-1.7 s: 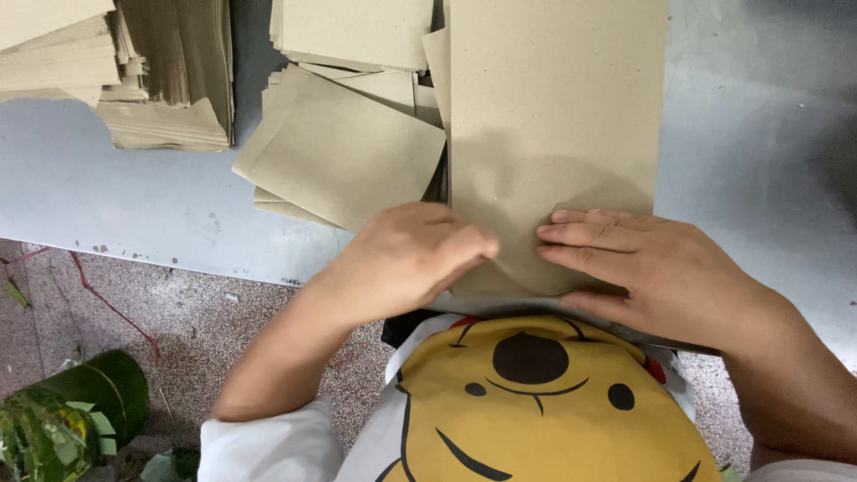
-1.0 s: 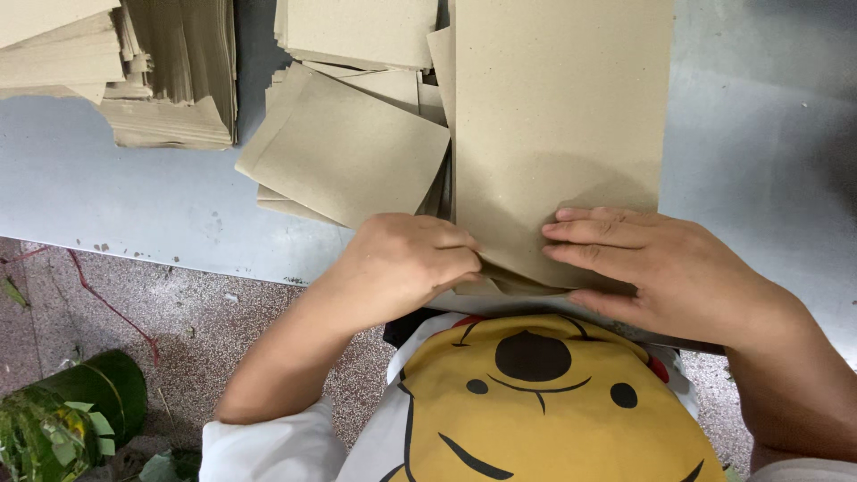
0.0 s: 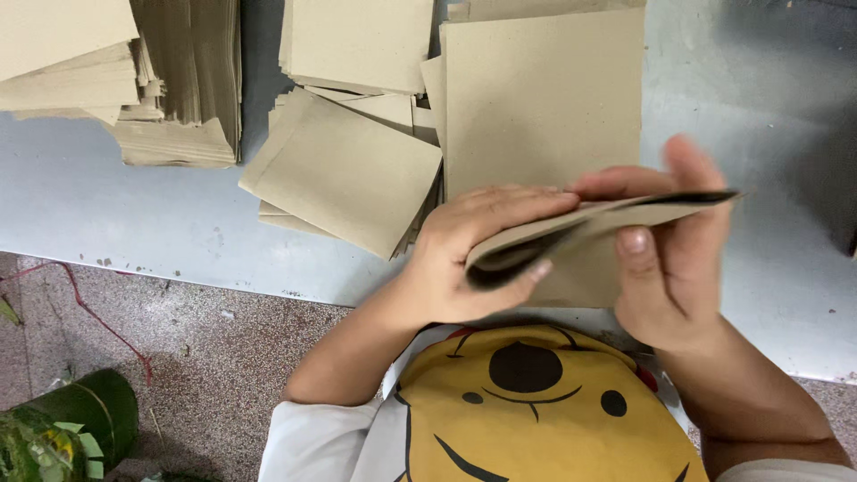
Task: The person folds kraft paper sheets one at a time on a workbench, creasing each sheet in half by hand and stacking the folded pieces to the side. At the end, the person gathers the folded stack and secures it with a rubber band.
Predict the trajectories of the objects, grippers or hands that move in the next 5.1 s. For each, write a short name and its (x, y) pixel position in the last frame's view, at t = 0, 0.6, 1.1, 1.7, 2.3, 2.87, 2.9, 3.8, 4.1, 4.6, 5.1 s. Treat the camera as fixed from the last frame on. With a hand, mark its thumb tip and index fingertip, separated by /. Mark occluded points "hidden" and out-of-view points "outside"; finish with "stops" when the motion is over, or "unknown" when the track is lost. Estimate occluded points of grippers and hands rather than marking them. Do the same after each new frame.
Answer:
kraft paper sheet: (589, 221) (560, 222) (579, 333) (342, 155) (344, 147) (332, 146) stops
kraft paper sheet: (542, 141) (542, 141) (542, 141) (542, 141) (548, 153) (548, 192) (550, 192) (575, 215) (585, 231) (553, 227) (571, 307)
left hand: (538, 266)/(552, 205) (507, 235)/(508, 229) (476, 353)/(450, 343) (307, 206)/(317, 202) (401, 247)/(379, 144) (526, 262)/(517, 215) (528, 257)/(522, 218) (535, 254)/(505, 208) (533, 242)/(512, 205) (504, 251)/(478, 206) (547, 277)/(545, 259)
right hand: (626, 228)/(680, 145) (626, 224)/(698, 135) (661, 239)/(661, 241) (543, 327)/(536, 261) (584, 286)/(580, 273) (628, 254)/(648, 252) (626, 253)/(647, 251) (605, 244)/(691, 144) (633, 225)/(682, 162) (602, 230)/(612, 202) (604, 262)/(625, 197)

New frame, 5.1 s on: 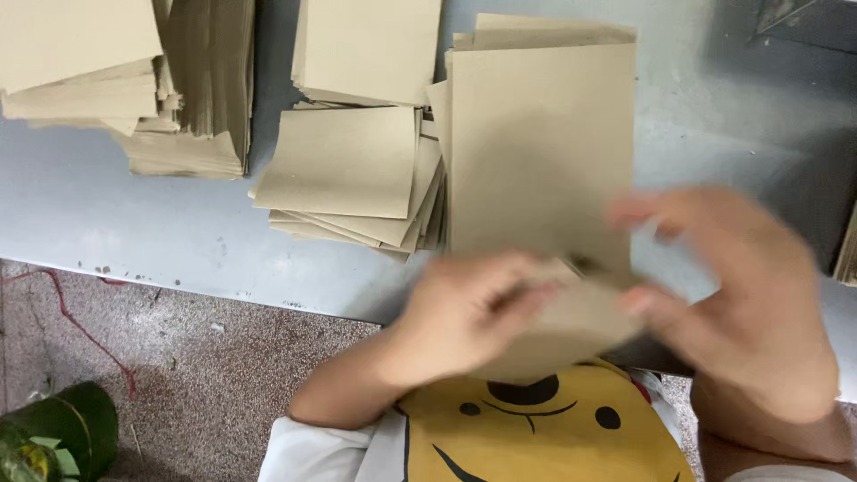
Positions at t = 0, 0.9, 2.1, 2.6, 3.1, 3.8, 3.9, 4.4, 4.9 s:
kraft paper sheet: (569, 319) (374, 195) (327, 164) (327, 164) (327, 164) (327, 164) (327, 164) hidden hidden
kraft paper sheet: (541, 174) (541, 174) (554, 181) (575, 252) (550, 254) (518, 270) (368, 227) (330, 149) (330, 149)
left hand: (543, 292)/(542, 274) (315, 255)/(322, 196) (490, 254)/(469, 215) (534, 276)/(537, 246) (505, 253)/(488, 243) (379, 284)/(395, 274) (226, 250)/(241, 212) (355, 241)/(351, 200) (483, 321)/(479, 301)
right hand: (599, 277)/(618, 216) (536, 330)/(535, 287) (637, 286)/(629, 273) (645, 249)/(658, 194) (631, 244)/(643, 221) (601, 247)/(606, 221) (556, 301)/(568, 244) (546, 329)/(543, 291) (542, 324)/(538, 288)

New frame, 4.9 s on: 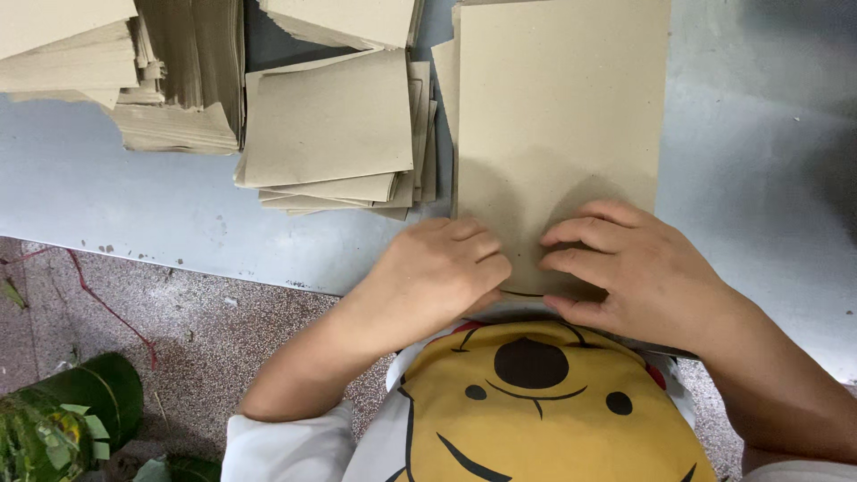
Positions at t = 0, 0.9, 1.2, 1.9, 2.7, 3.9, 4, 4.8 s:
kraft paper sheet: (560, 145) (594, 254) (575, 236) (588, 323) (309, 105) (331, 124) stops
kraft paper sheet: hidden (557, 145) (557, 145) (557, 145) (557, 145) (551, 238) (548, 234) (562, 287)
left hand: (492, 300)/(487, 280) (534, 272)/(536, 238) (515, 253)/(505, 204) (543, 313)/(557, 282) (192, 182)/(210, 162) (527, 288)/(514, 189) (524, 263)/(517, 215) (536, 286)/(528, 269)
right hand: (553, 303)/(550, 266) (640, 258)/(697, 175) (625, 229)/(627, 217) (605, 318)/(621, 245) (565, 300)/(580, 229) (650, 260)/(661, 237) (645, 240)/(688, 199) (604, 272)/(622, 210)

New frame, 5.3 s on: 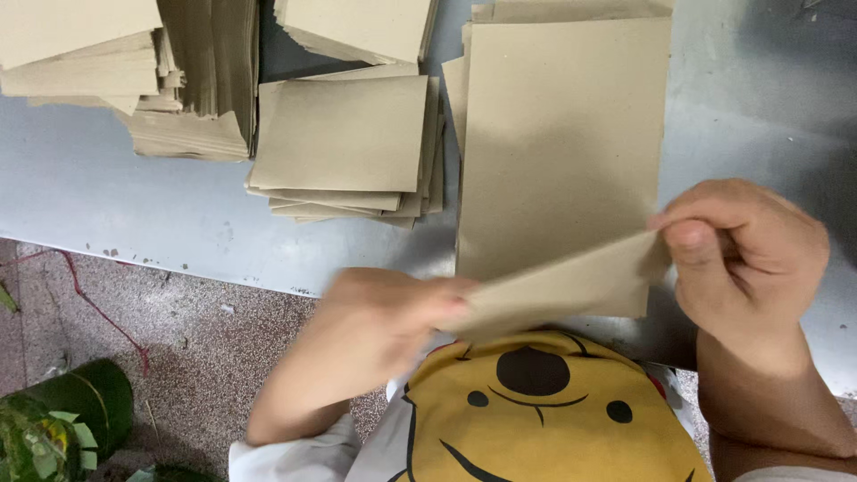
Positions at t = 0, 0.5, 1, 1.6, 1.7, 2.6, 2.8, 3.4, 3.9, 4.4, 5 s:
kraft paper sheet: (562, 288) (351, 136) (346, 134) (346, 134) (346, 134) (346, 134) (346, 134) (346, 134) hidden hidden hidden
kraft paper sheet: (564, 163) (564, 163) (566, 162) (575, 205) (575, 276) (570, 299) (560, 324) (321, 170) (350, 142) stops
left hand: (439, 308)/(451, 300) (294, 210)/(321, 185) (491, 327)/(497, 286) (545, 305)/(442, 123) (546, 312)/(487, 154) (539, 298)/(533, 283) (537, 323)/(503, 320) (226, 220)/(240, 186) (406, 244)/(406, 215) (491, 297)/(482, 278) (490, 317)/(494, 271)
right hand: (672, 221)/(681, 207) (554, 326)/(558, 289) (554, 317)/(555, 290) (647, 313)/(636, 293) (658, 324)/(648, 286) (587, 288)/(599, 240) (576, 290)/(578, 280) (542, 333)/(547, 255) (546, 326)/(542, 285) (538, 309)/(535, 282) (559, 332)/(540, 281)

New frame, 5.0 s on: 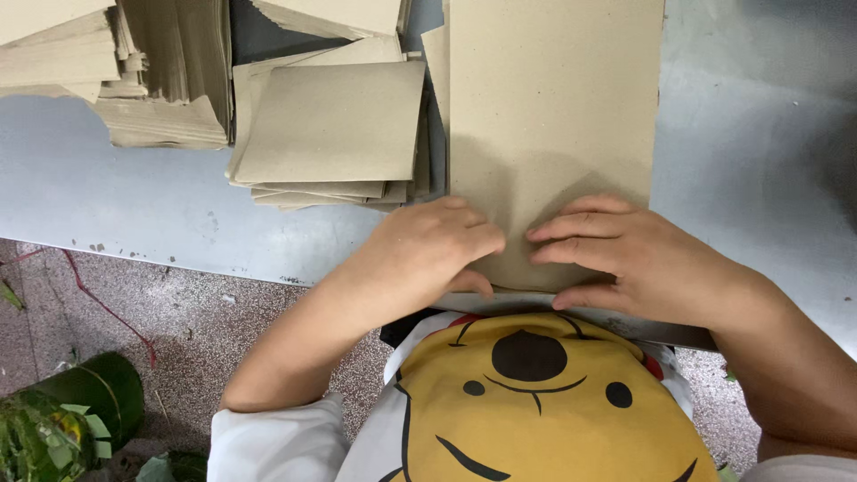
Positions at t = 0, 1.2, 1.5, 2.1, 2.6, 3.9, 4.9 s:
kraft paper sheet: (553, 141) (552, 145) (552, 142) (552, 136) (535, 192) (562, 228) (299, 113)
left hand: (486, 299)/(488, 252) (455, 305)/(468, 284) (478, 307)/(498, 291) (506, 281)/(489, 259) (528, 279)/(485, 134) (509, 238)/(510, 208) (268, 184)/(282, 170)
right hand: (557, 311)/(537, 261) (568, 305)/(572, 285) (573, 286)/(580, 269) (569, 293)/(558, 249) (612, 274)/(618, 258) (663, 223)/(676, 172) (534, 315)/(536, 251)

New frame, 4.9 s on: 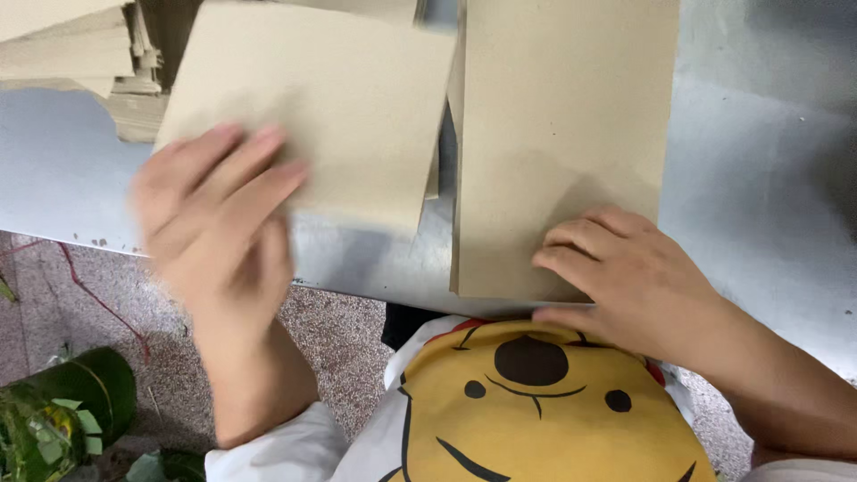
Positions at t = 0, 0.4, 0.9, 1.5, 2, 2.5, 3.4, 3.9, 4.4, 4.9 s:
kraft paper sheet: (311, 114) (326, 126) stops
kraft paper sheet: (565, 143) (565, 143) (549, 145) (586, 137) (575, 162) (616, 217) (575, 214) (588, 229) (590, 339) (378, 247)
kraft paper sheet: hidden hidden hidden (565, 157) (597, 116) stops
left hand: (275, 183)/(290, 170) (391, 226)/(389, 188) (538, 267)/(462, 139) (511, 253)/(525, 230) (514, 263)/(477, 156) (536, 269)/(530, 219) (560, 249)/(505, 190) (545, 246)/(537, 238) (587, 312)/(568, 296) (260, 234)/(273, 211)
right hand: (535, 321)/(538, 258) (548, 316)/(548, 277) (619, 268)/(621, 239) (547, 266)/(555, 249) (573, 292)/(584, 276) (635, 260)/(726, 138) (630, 209)/(627, 192) (668, 236)/(708, 158) (599, 291)/(590, 261) (612, 226)/(613, 190)

